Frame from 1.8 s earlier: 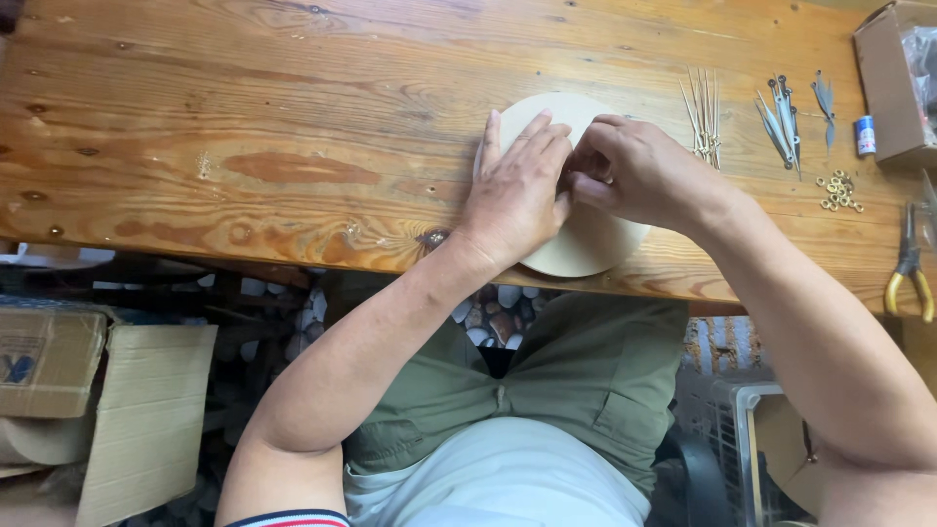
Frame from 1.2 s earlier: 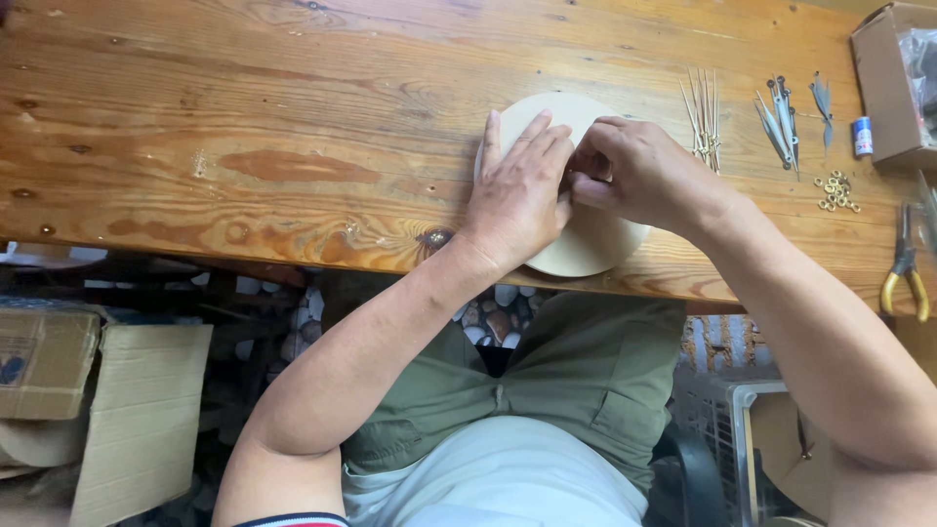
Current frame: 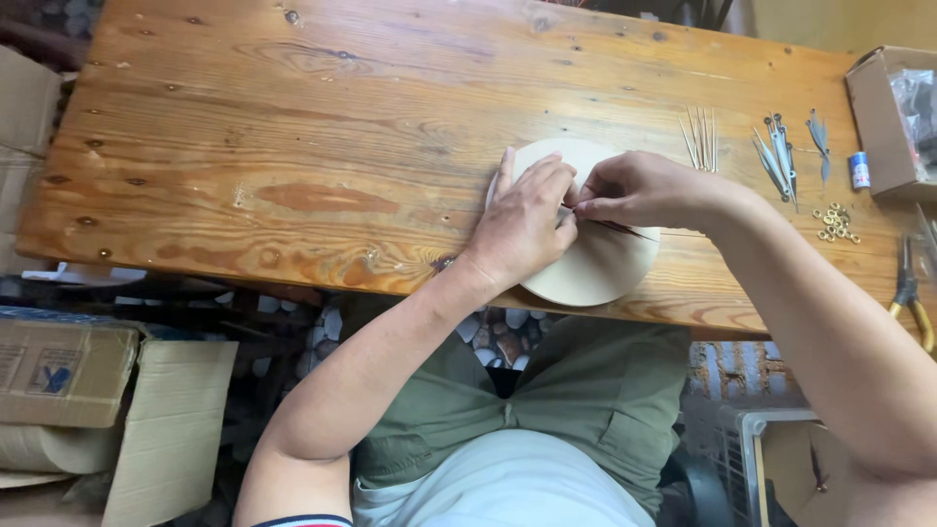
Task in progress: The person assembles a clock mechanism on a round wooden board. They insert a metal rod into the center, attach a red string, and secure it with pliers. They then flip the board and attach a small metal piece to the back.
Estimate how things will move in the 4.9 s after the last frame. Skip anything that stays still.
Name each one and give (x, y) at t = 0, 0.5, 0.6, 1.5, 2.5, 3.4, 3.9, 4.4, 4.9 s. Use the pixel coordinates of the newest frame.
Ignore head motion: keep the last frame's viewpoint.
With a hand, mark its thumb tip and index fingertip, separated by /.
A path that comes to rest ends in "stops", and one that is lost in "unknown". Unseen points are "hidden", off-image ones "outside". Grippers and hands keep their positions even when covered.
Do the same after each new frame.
left hand: (570, 224)/(569, 208) (572, 228)/(571, 211) (570, 227)/(570, 214) (575, 224)/(572, 216) (568, 228)/(570, 212) (569, 241)/(575, 202) stops
right hand: (588, 210)/(590, 210) (587, 213)/(588, 216) (589, 213)/(589, 217) (588, 215)/(591, 220) (583, 224)/(588, 218) (580, 225)/(602, 218) (574, 229)/(597, 212) (572, 229)/(596, 210) (580, 226)/(594, 216)

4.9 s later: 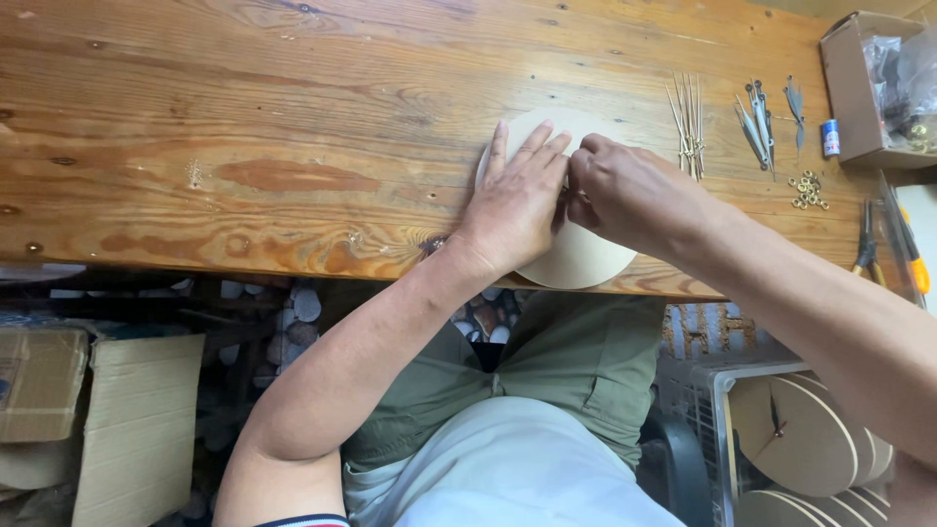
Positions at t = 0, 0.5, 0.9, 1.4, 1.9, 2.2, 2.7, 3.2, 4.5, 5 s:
left hand: (556, 219)/(565, 172) (563, 207)/(566, 172) (552, 217)/(564, 172) (545, 214)/(565, 166) (544, 213)/(563, 168) (547, 213)/(563, 169) (549, 210)/(564, 172) (567, 207)/(568, 181) (566, 233)/(558, 225) (579, 255)/(576, 210)
right hand: (573, 199)/(586, 188) (573, 196)/(590, 186) (574, 198)/(586, 183) (571, 200)/(585, 180) (572, 199)/(584, 178) (573, 204)/(586, 178) (577, 193)/(589, 181) (592, 196)/(606, 186) (607, 204)/(608, 194) (595, 198)/(602, 194)

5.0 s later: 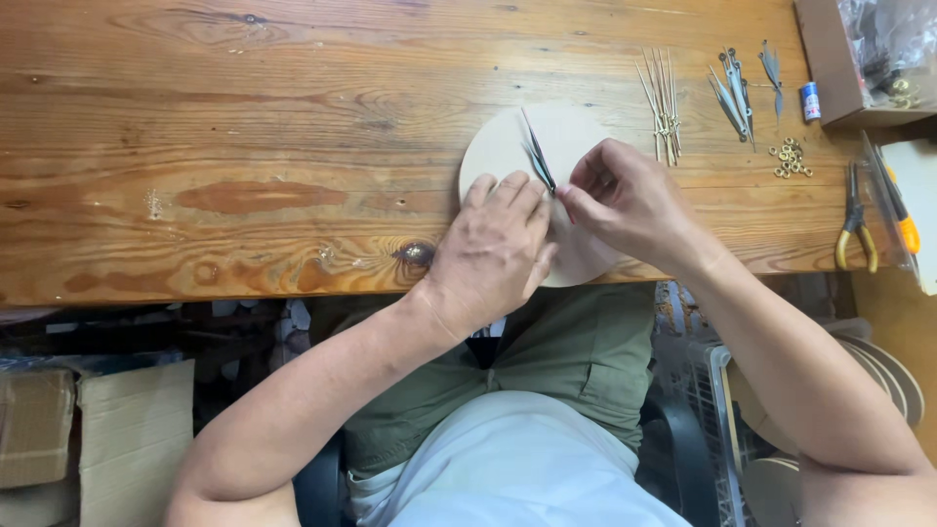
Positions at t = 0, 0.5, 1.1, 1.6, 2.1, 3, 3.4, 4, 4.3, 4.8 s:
thin red clock second hand: (548, 179) (547, 177) hidden hidden hidden hidden hidden hidden hidden (570, 208)
left hand: (554, 251)/(547, 206) (527, 225)/(540, 209) (547, 214)/(555, 180) (548, 222)/(552, 177) (549, 226)/(564, 159) (554, 228)/(561, 158) (560, 228)/(562, 157) (563, 228)/(561, 158) (560, 230)/(560, 157) (568, 228)/(554, 165)
right hand: (565, 192)/(573, 187) (557, 206)/(568, 194) (554, 203)/(570, 192) (559, 207)/(573, 195) (553, 204)/(566, 190) (562, 209)/(566, 195) (565, 211)/(571, 201) (564, 211)/(575, 201) (561, 209)/(576, 202) (575, 219)/(585, 202)

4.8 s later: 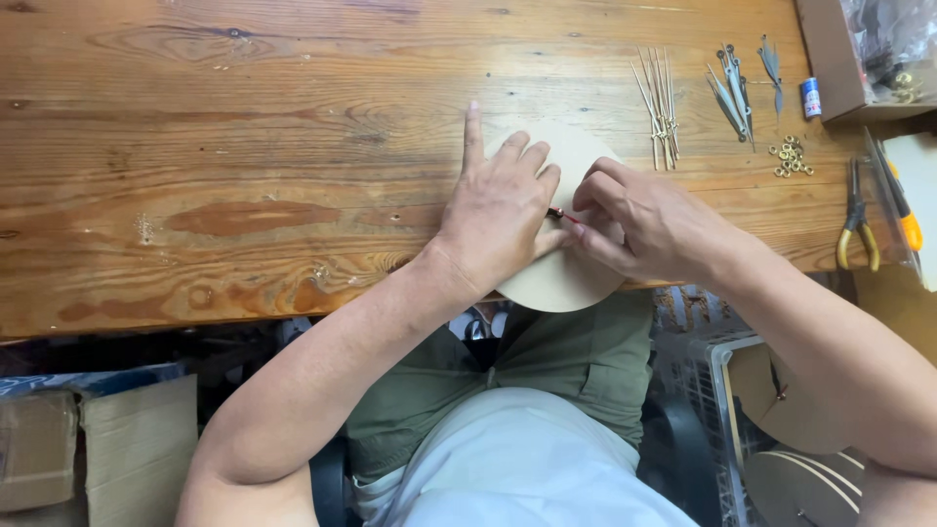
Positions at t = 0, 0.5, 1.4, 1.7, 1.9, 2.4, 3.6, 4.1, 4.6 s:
yellow-handled needle-nose pliers: (855, 214) (855, 214) (855, 214) (855, 214) (855, 214) (855, 214) (864, 213) (854, 217) (841, 235)
thin red clock second hand: (568, 218) (570, 218) (574, 216) (579, 216) (581, 217) stops
left hand: (567, 238)/(551, 174) (556, 224)/(556, 211) (563, 222)/(563, 218) (559, 224)/(559, 219) (555, 223)/(557, 218) (556, 218)/(552, 217) (562, 222)/(553, 220) (562, 239)/(544, 206) (566, 239)/(540, 203)
right hand: (573, 230)/(583, 211) (582, 226)/(593, 215) (585, 219)/(594, 210) (592, 214)/(598, 208) (601, 208)/(600, 203) (579, 225)/(585, 210) (861, 224)/(886, 232) (839, 235)/(848, 251) (825, 237)/(843, 253)

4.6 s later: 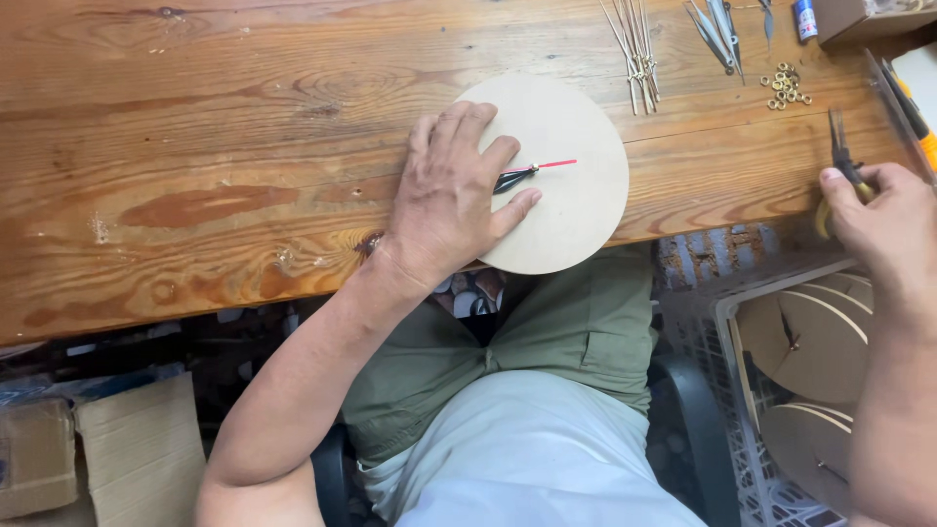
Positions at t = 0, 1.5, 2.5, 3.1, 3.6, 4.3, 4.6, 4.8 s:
yellow-handled needle-nose pliers: (845, 167) (579, 227) (583, 224) (642, 211) (730, 147) (720, 149) stops
thin red clock second hand: (552, 164) (552, 164) (549, 159) (549, 169) (549, 171) (540, 170) (531, 167) (525, 165)
left hand: (536, 198)/(505, 161) (534, 190)/(509, 156) (523, 175)/(528, 173) (520, 165)/(530, 167) (535, 200)/(521, 160) (526, 213)/(526, 138) stops
right hand: (828, 172)/(848, 188) (577, 239)/(589, 237) (575, 242)/(579, 223) (630, 240)/(639, 203) (718, 160)/(729, 140) (530, 182)/(540, 153) (527, 175)/(535, 152) (529, 175)/(533, 151)

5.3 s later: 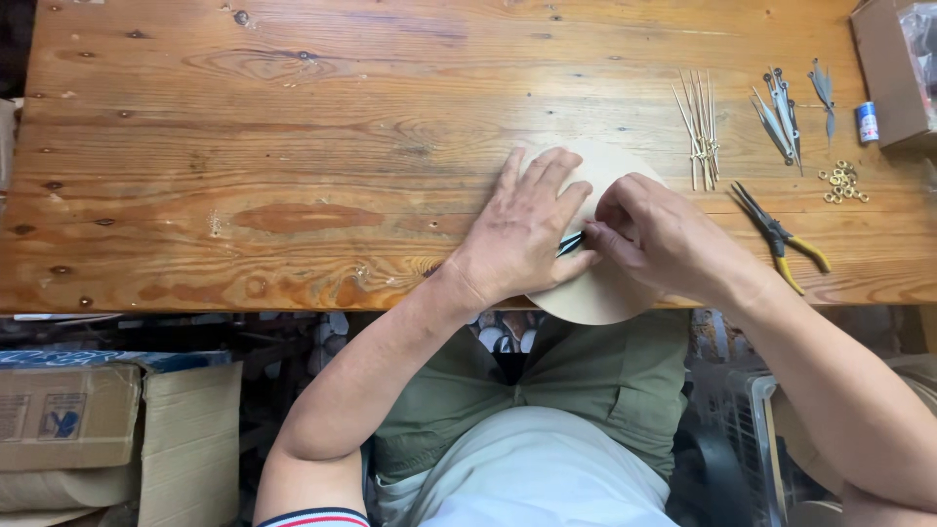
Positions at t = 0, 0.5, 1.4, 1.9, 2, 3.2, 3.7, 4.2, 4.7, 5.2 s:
round wooden clock board: (587, 231) (584, 231) (625, 199) (644, 206) (631, 203) (635, 217) (626, 219) (614, 215) stops
thin red clock second hand: (580, 217) (567, 210) (644, 195) hidden hidden hidden hidden hidden hidden hidden
left hand: (590, 262)/(587, 192) (529, 236)/(505, 199) (604, 282)/(585, 174) (609, 280)/(601, 202) (593, 278)/(592, 196) (591, 289)/(589, 215) (592, 288)/(590, 213) (582, 285)/(582, 212) stops
right hand: (591, 235)/(598, 221) (596, 233)/(601, 223) (649, 232)/(658, 207) (619, 239)/(638, 213) (618, 234)/(629, 222) (605, 248)/(634, 197) (610, 235)/(632, 231) (607, 232)/(608, 222) (612, 235)/(617, 220) (613, 226)/(619, 222)

